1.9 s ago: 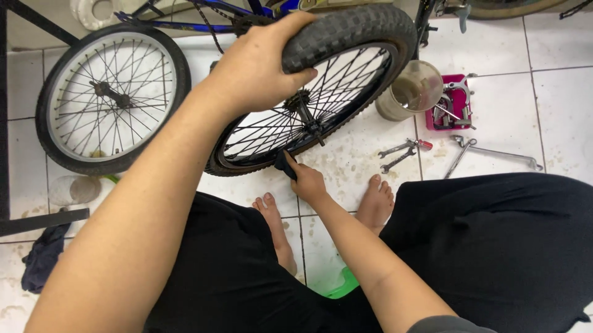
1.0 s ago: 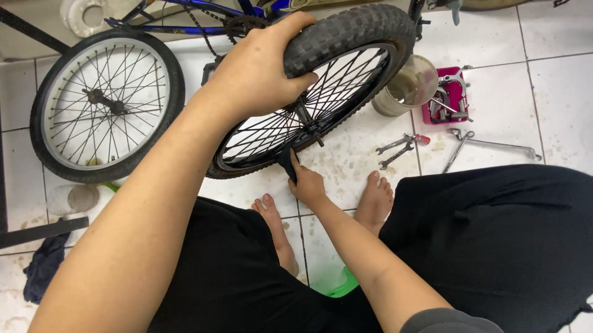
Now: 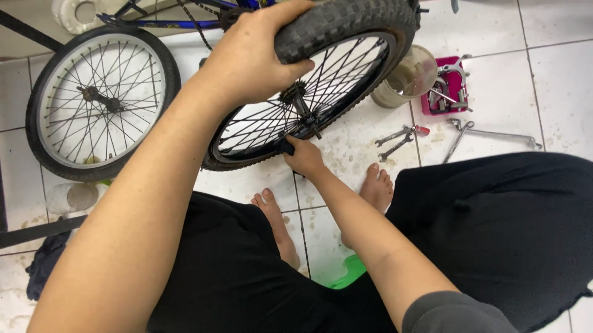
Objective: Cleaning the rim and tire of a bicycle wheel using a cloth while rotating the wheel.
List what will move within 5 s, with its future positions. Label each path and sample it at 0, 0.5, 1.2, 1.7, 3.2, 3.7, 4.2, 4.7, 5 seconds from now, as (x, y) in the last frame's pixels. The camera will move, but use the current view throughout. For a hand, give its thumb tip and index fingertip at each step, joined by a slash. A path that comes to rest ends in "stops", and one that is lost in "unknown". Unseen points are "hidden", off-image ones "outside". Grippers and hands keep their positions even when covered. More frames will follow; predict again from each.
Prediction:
black cleaning cloth: (286, 146) (299, 151) (296, 152) (294, 146) (306, 142) (322, 144) (314, 131) (315, 139) (312, 138)
left hand: (301, 67)/(310, 4) (297, 69)/(312, 9) (297, 67)/(310, 6) (298, 67)/(307, 8) (294, 69)/(306, 14) (293, 68)/(301, 10) (296, 68)/(306, 13) (298, 81)/(310, 24) (301, 78)/(313, 22)
right hand: (288, 155)/(287, 139) (304, 162)/(301, 138) (300, 163)/(297, 138) (298, 157)/(295, 134) (312, 156)/(307, 131) (327, 156)/(327, 131) (318, 143)/(313, 126) (321, 152)/(316, 125) (313, 149)/(314, 129)

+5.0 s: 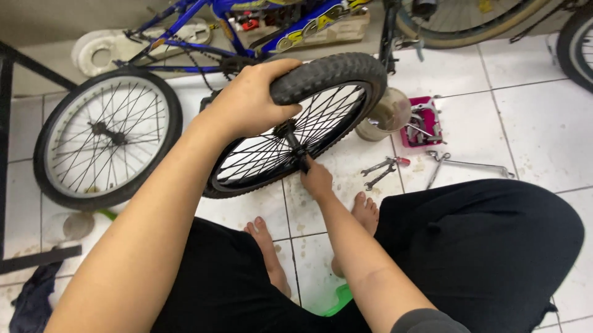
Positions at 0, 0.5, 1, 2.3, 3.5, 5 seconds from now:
black cleaning cloth: (303, 164) (313, 165) (306, 154) (316, 151) (325, 165) (310, 107)
left hand: (289, 112)/(299, 67) (284, 109)/(291, 63) (291, 102)/(303, 59) (278, 105)/(287, 61) (272, 97)/(276, 59) (277, 62)/(262, 71)
right hand: (303, 173)/(305, 155) (317, 181)/(317, 152) (309, 166)/(308, 143) (318, 166)/(320, 140) (326, 174)/(330, 150) (330, 83)/(340, 76)

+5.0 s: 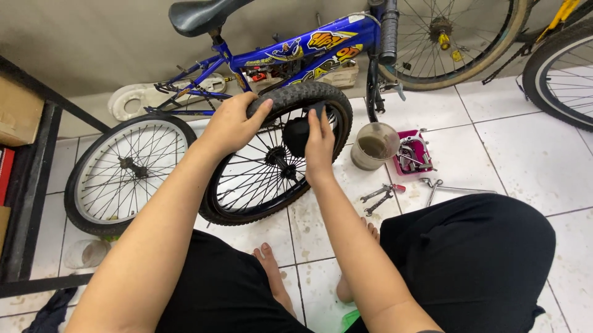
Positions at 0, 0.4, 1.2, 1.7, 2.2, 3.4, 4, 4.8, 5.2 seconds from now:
black cleaning cloth: (298, 132) (286, 132) (286, 132) (291, 128) (264, 148) (306, 125) (311, 124) (274, 137) (247, 160)
left hand: (268, 97)/(258, 106) (273, 103)/(260, 110) (276, 105)/(264, 94) (276, 105)/(264, 94) (270, 105)/(260, 94) (270, 107)/(260, 103) stops
right hand: (312, 112)/(322, 107) (288, 126)/(299, 109) (287, 127)/(300, 108) (291, 127)/(301, 106) (252, 154)/(254, 142) (297, 120)/(301, 118) (305, 119)/(308, 117) (260, 145)/(264, 138) (237, 160)/(238, 158)

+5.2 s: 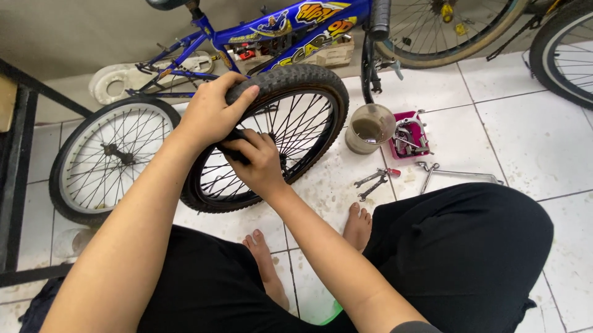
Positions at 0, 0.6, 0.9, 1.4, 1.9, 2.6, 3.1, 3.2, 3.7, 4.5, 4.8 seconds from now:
black cleaning cloth: (234, 147) (326, 113) (295, 110) (317, 109) (330, 114) (337, 133) (319, 167) (317, 169) (310, 169) (298, 178) (302, 174)
left hand: (256, 88)/(246, 83) (257, 110)/(244, 81) (257, 110)/(244, 82) (258, 111)/(241, 81) (261, 113)/(244, 83) (257, 108)/(243, 87) (262, 109)/(250, 84) (267, 111)/(256, 87) (263, 100)/(249, 76) (258, 98)/(253, 73) (267, 105)/(263, 78)
right hand: (223, 147)/(223, 145) (326, 98)/(333, 97) (282, 101)/(290, 96) (311, 96)/(318, 95) (327, 98)/(332, 98) (335, 125)/(339, 127) (322, 152)/(326, 156) (319, 155)/(323, 158) (305, 163)/(310, 162) (294, 177)/(292, 165) (300, 177)/(301, 165)

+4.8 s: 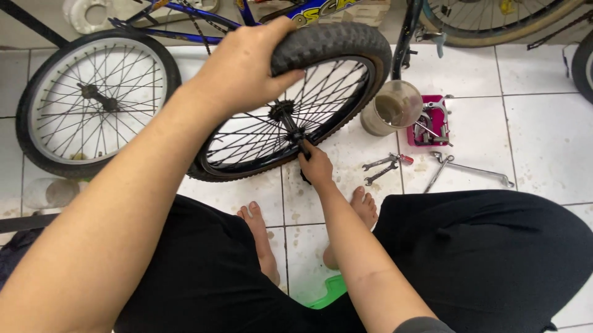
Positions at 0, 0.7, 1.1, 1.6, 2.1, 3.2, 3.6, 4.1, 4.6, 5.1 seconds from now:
black-rimmed bicycle wheel with knobby tire: (285, 109) (288, 115) (286, 115) (288, 120) (281, 121) (283, 101) (279, 99) (276, 103) stops
black cleaning cloth: (305, 154) (302, 155) (303, 162) (300, 155) (302, 161) (297, 152) (303, 155) (300, 153) (297, 158) (288, 153)
left hand: (292, 73)/(292, 36) (302, 84)/(299, 50) (302, 85)/(297, 45) (309, 88)/(303, 56) (294, 98)/(295, 54) (302, 80)/(307, 30) (285, 67)/(285, 17) (298, 71)/(296, 27) (294, 75)/(293, 25) (304, 82)/(306, 37)
right hand: (302, 156)/(305, 143) (297, 159)/(301, 144) (301, 170)/(302, 152) (295, 158)/(297, 153) (300, 168)/(304, 150) (294, 157)/(303, 142) (300, 170)/(304, 142) (295, 161)/(300, 144) (295, 173)/(295, 148) (286, 158)/(289, 143)

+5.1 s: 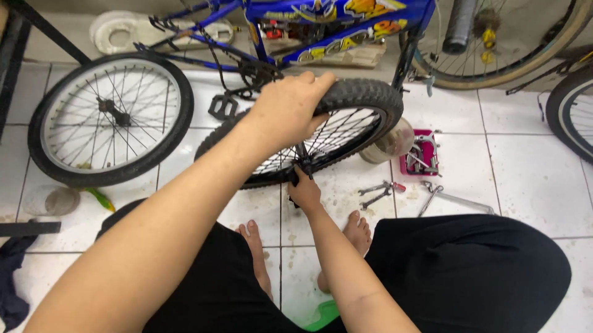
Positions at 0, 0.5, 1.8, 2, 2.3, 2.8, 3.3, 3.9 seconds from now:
black cleaning cloth: (294, 178) (300, 186) (289, 180) (294, 186) (296, 191) (278, 179) (286, 189) (286, 191)
left hand: (323, 117)/(328, 79) (321, 116)/(324, 79) (318, 108)/(322, 72) (317, 116)/(317, 71) (326, 113)/(316, 76) (331, 98)/(315, 76) (336, 97)/(311, 92) (339, 101)/(312, 93)
right hand: (292, 183)/(295, 168) (299, 198)/(299, 175) (290, 187)/(289, 171) (298, 196)/(293, 175) (298, 202)/(294, 180) (279, 188)/(281, 173) (287, 200)/(285, 180) (288, 202)/(285, 178)

